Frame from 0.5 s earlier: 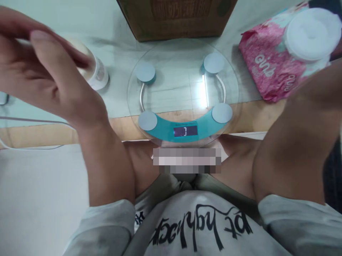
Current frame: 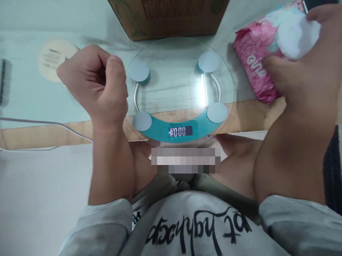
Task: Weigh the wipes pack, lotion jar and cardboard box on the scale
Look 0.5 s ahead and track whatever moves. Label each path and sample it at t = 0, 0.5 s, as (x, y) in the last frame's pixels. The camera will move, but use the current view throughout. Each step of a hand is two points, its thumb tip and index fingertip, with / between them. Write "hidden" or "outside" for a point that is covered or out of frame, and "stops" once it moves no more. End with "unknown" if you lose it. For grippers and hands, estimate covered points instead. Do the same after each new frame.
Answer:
left hand: (116, 55)/(111, 82) (96, 60)/(107, 81)
right hand: (268, 64)/(298, 19) (241, 73)/outside

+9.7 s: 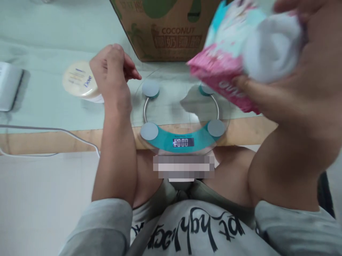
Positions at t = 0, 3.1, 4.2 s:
Dove lotion jar: (83, 81) hidden (185, 96)
pink wipes pack with white lid: (243, 57) (268, 82) (268, 82)
right hand: (234, 77)/(258, 10) (226, 92)/(224, 80) (232, 84)/(223, 81)

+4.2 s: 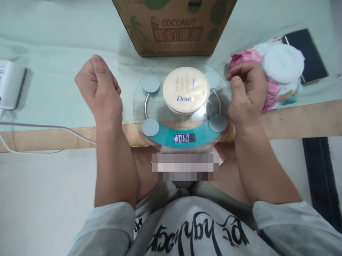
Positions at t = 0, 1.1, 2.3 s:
left hand: (87, 55)/(102, 84) (124, 65)/(118, 69) (137, 110)/(140, 56)

